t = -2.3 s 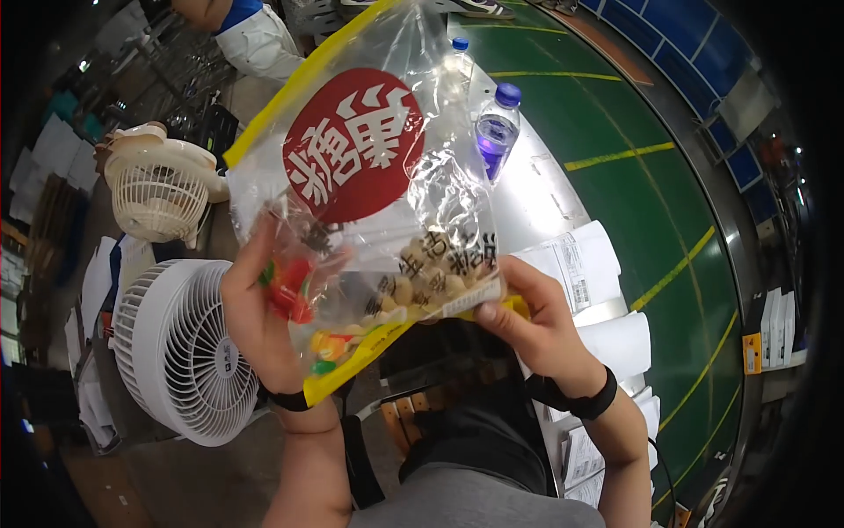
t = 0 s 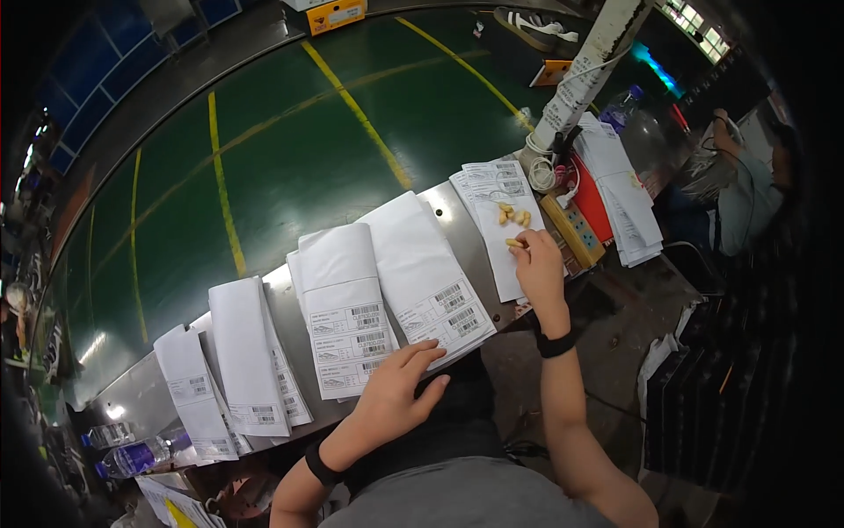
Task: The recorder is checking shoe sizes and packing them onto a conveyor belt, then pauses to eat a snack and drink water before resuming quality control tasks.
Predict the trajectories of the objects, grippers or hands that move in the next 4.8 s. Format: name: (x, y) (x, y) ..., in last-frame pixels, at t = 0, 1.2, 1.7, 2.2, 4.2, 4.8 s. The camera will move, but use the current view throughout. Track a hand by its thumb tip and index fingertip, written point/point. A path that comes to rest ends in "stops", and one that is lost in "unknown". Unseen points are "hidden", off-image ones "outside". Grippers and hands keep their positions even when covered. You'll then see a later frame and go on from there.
clear snack bag with yellow edges: (177, 515) (177, 515) (177, 515) (177, 515) (379, 344) (277, 395)
single peanut: (513, 243) (420, 359) (368, 405) (395, 280) hidden hidden
left hand: (438, 380)/(436, 350) (415, 376)/(416, 366) (363, 436)/(360, 431) outside (270, 375)/(276, 363) (256, 384)/(243, 376)
right hand: (513, 250)/(517, 237) (416, 387)/(414, 354) (403, 427)/(372, 398) (402, 282)/(386, 284) (494, 227)/(493, 213) (322, 339)/(318, 327)

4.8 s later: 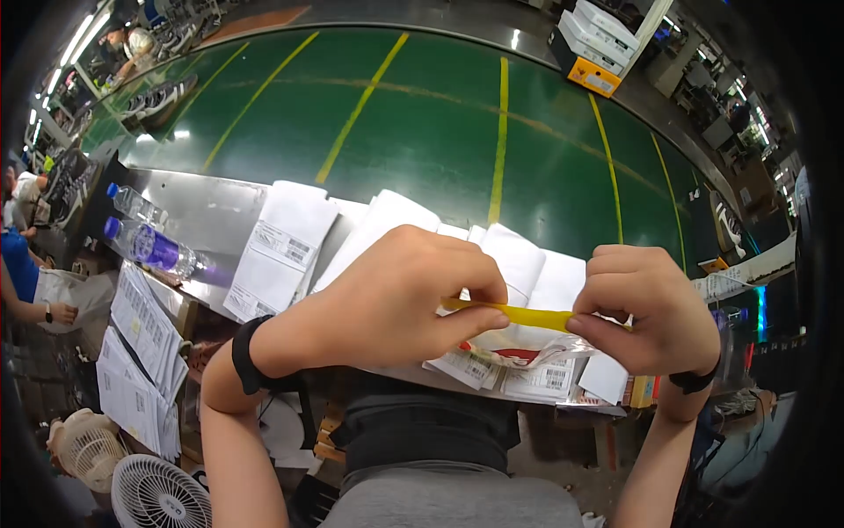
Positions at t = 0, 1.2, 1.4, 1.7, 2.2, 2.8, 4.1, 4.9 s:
clear snack bag with yellow edges: (517, 343) (100, 326) (100, 336) (100, 371) (109, 369) stops
left hand: (493, 321)/(491, 306) (69, 353)/(72, 342) (88, 380)/(87, 375) (100, 421)/(88, 426) (156, 378)/(124, 412) (380, 238)/(382, 206) (537, 408)/(535, 412) (562, 423)/(567, 409)
right hand: (581, 329)/(592, 320) (449, 147)/(464, 155) (475, 193)/(490, 200) (414, 350)/(419, 338) (372, 407)/(379, 390) (329, 498)/(321, 482) (545, 417)/(540, 420) (505, 446)/(510, 445)

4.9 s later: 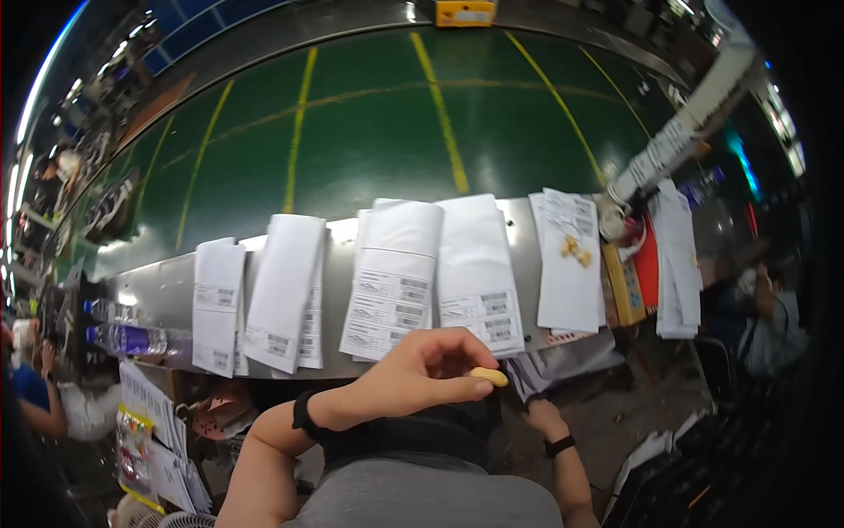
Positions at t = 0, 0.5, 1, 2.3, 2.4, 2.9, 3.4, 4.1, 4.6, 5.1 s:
single peanut: (489, 378) (526, 416) (547, 417) (619, 434) (617, 446) (609, 426) (621, 407) (613, 391) (608, 397) (599, 382)
left hand: (486, 390)/(494, 371) (510, 435)/(519, 411) (541, 433)/(550, 415) (607, 460)/(618, 436) (605, 479)/(618, 448) (607, 444)/(606, 437) (618, 414)/(619, 414) (612, 390)/(604, 401) (607, 381)/(611, 399) (602, 369)/(602, 390)
right hand: (522, 413)/(528, 411) (522, 428)/(535, 404) (541, 425)/(551, 399) (620, 443)/(618, 420) (615, 452)/(621, 431) (612, 428)/(612, 415) (627, 409)/(618, 395) (624, 394)/(617, 386) (628, 395)/(617, 385) (604, 374)/(608, 371)

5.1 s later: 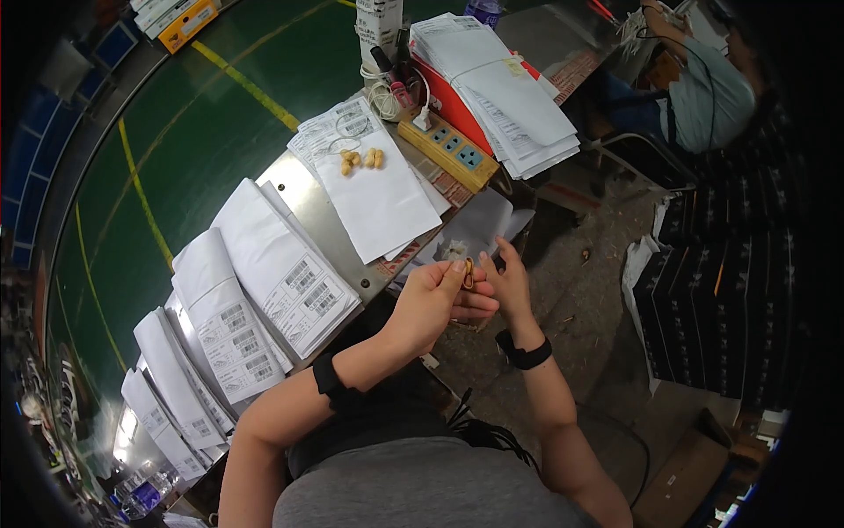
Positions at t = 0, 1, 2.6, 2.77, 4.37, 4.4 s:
single peanut: (468, 275) (507, 284) hidden hidden hidden hidden
left hand: (459, 260)/(480, 279) (488, 277)/(496, 248) unknown
right hand: (489, 248)/(496, 240) (535, 263)/(508, 251) (434, 282)/(403, 281) (412, 331)/(395, 330) (222, 496)/(224, 486) (222, 483)/(228, 470)

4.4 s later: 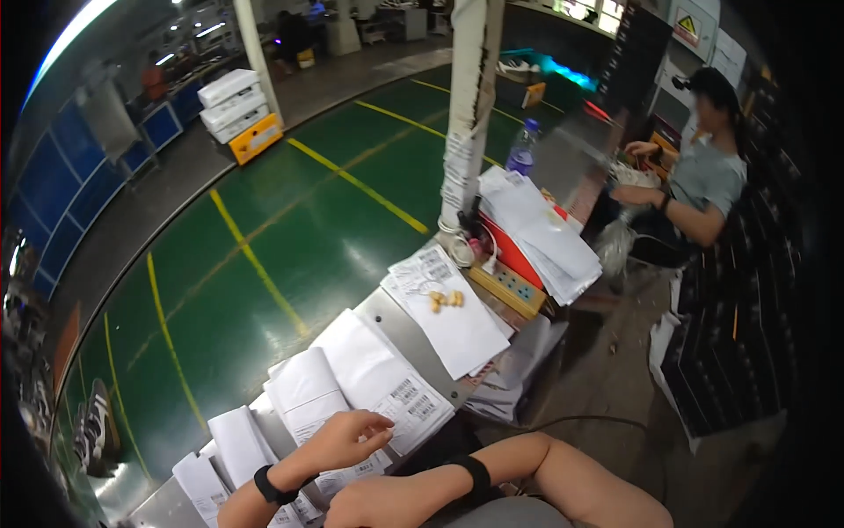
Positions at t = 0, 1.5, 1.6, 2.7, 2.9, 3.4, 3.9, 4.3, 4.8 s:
water bottle with purple label: outside outside outside outside outside outside outside (225, 473) (365, 474)
purple bottle cap: hidden hidden hidden hidden outside outside outside (197, 468) hidden
handful of peanuts: (446, 301) hidden hidden (492, 300) (484, 314) stops
left hand: (389, 436)/(390, 426) (453, 318)/(454, 306) (456, 318)/(457, 306) (490, 327)/(496, 298) (470, 344)/(469, 322) (189, 494)/(155, 497) outside (237, 492)/(187, 473) (359, 518)/(355, 472)
right hand: outside (470, 324)/(466, 310) (472, 325)/(468, 311) (503, 388)/(495, 373) outside (402, 512)/(397, 506) (366, 452)/(365, 451) (215, 506)/(182, 475) (270, 505)/(286, 494)

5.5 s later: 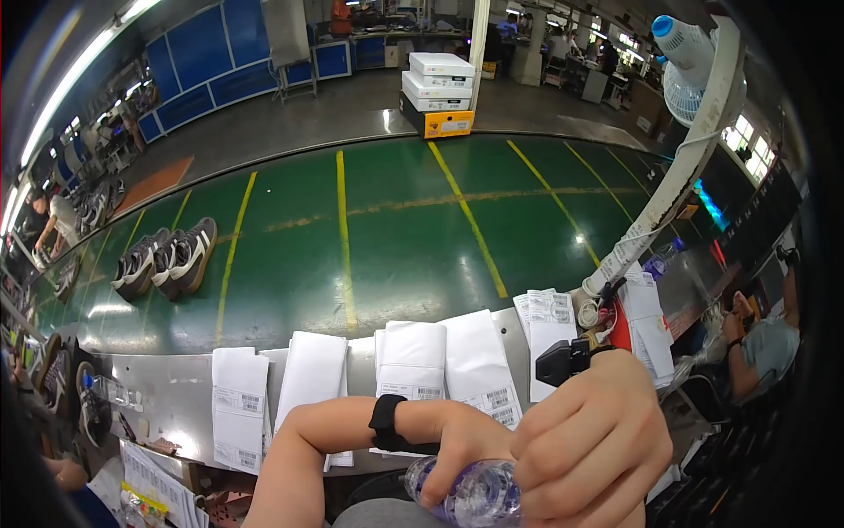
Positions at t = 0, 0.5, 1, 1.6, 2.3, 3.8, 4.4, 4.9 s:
water bottle with purple label: (468, 491) (541, 518) (543, 423) (475, 370) (523, 367) (541, 371) (527, 411) (466, 485)
purple bottle cap: hidden (725, 453) (652, 451) (620, 426) (613, 441) hidden (597, 460) (573, 453)
left hand: (428, 512)/(515, 507) (583, 513)/(597, 491) (589, 456)/(629, 444) (578, 498)/(662, 522) unknown
right hand: (539, 516)/(544, 502) (728, 475)/(725, 453) (672, 472)/(651, 444) (649, 439)/(615, 413) (634, 450)/(598, 424) (619, 460)/(579, 431) (616, 468)/(572, 440) (602, 458)/(555, 434)

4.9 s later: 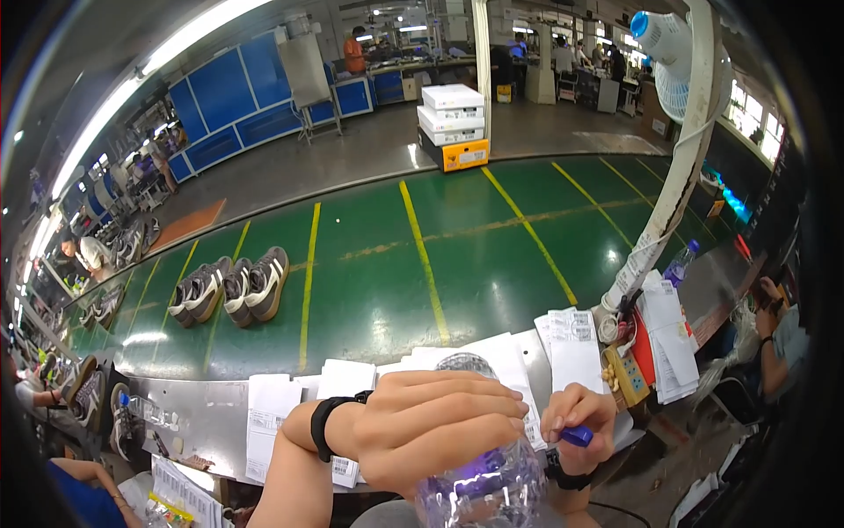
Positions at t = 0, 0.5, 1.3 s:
water bottle with purple label: (477, 449) (481, 399) (476, 369)
left hand: (501, 456)/(503, 416) (517, 432)/(507, 400) (545, 412)/(557, 445)

